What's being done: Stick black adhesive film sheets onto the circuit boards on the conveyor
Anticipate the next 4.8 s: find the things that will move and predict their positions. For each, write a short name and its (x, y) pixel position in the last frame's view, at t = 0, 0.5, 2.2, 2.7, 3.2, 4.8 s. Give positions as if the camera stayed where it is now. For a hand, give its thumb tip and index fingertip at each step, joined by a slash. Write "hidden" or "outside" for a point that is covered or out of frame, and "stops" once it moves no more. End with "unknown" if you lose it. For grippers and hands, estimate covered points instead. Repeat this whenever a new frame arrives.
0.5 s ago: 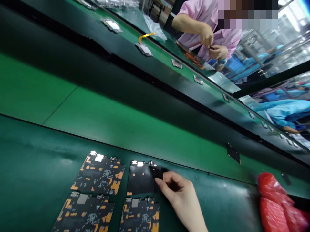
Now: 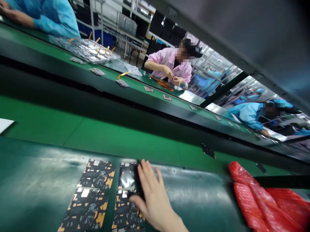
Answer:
black and orange circuit board: (130, 175) (146, 161) hidden hidden hidden hidden
black adhesive film: (130, 176) (146, 164) hidden hidden hidden hidden
right hand: (135, 192)/(139, 167) (138, 182)/(141, 155) outside outside outside outside

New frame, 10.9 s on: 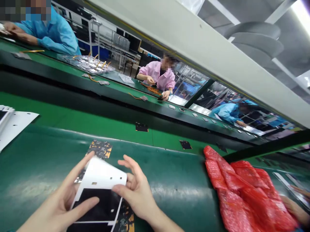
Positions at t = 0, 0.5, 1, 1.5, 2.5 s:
white backing sheet with black films: (99, 195) (122, 205) (124, 205) (122, 214) hidden
black adhesive film: (98, 205) (127, 186) (125, 195) (124, 193) (132, 178)
black adhesive film: (92, 227) (120, 217) (125, 226) (128, 221) hidden
right hand: (110, 195)/(122, 159) (141, 181)/(143, 168) (133, 210)/(125, 205) (134, 195)/(129, 202) (160, 171)/(154, 155)

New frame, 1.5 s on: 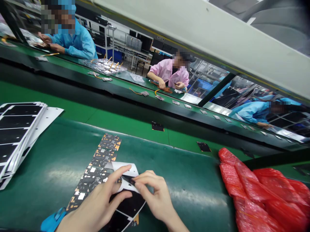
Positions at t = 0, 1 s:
black adhesive film: (128, 180) (135, 165)
right hand: (137, 182)/(132, 188) (162, 161)/(157, 146)

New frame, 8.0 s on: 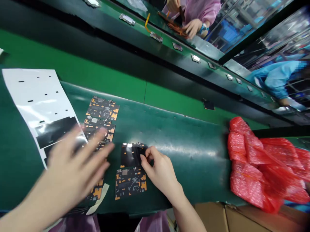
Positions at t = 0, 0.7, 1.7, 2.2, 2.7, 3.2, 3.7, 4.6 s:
white backing sheet with black films: (45, 116) (45, 116) (42, 128) outside (38, 211) hidden hidden hidden
black and orange circuit board: (133, 155) (137, 153) (159, 95) (191, 97) stops
black adhesive film: (133, 156) (138, 154) (159, 95) (191, 97) stops
black adhesive film: (56, 131) (56, 131) (48, 135) outside (48, 207) hidden (75, 221) hidden
left hand: (114, 171)/(121, 152) (127, 176)/(131, 161) (41, 140)/(26, 110) (11, 181)/(11, 136) (39, 198)/(37, 166) outside/(48, 216) outside/(51, 217) (47, 162)/(60, 167)
right hand: (144, 156)/(145, 160) (166, 144)/(160, 136) (142, 108)/(140, 97) (40, 191)/outside (95, 162)/(92, 121) unknown

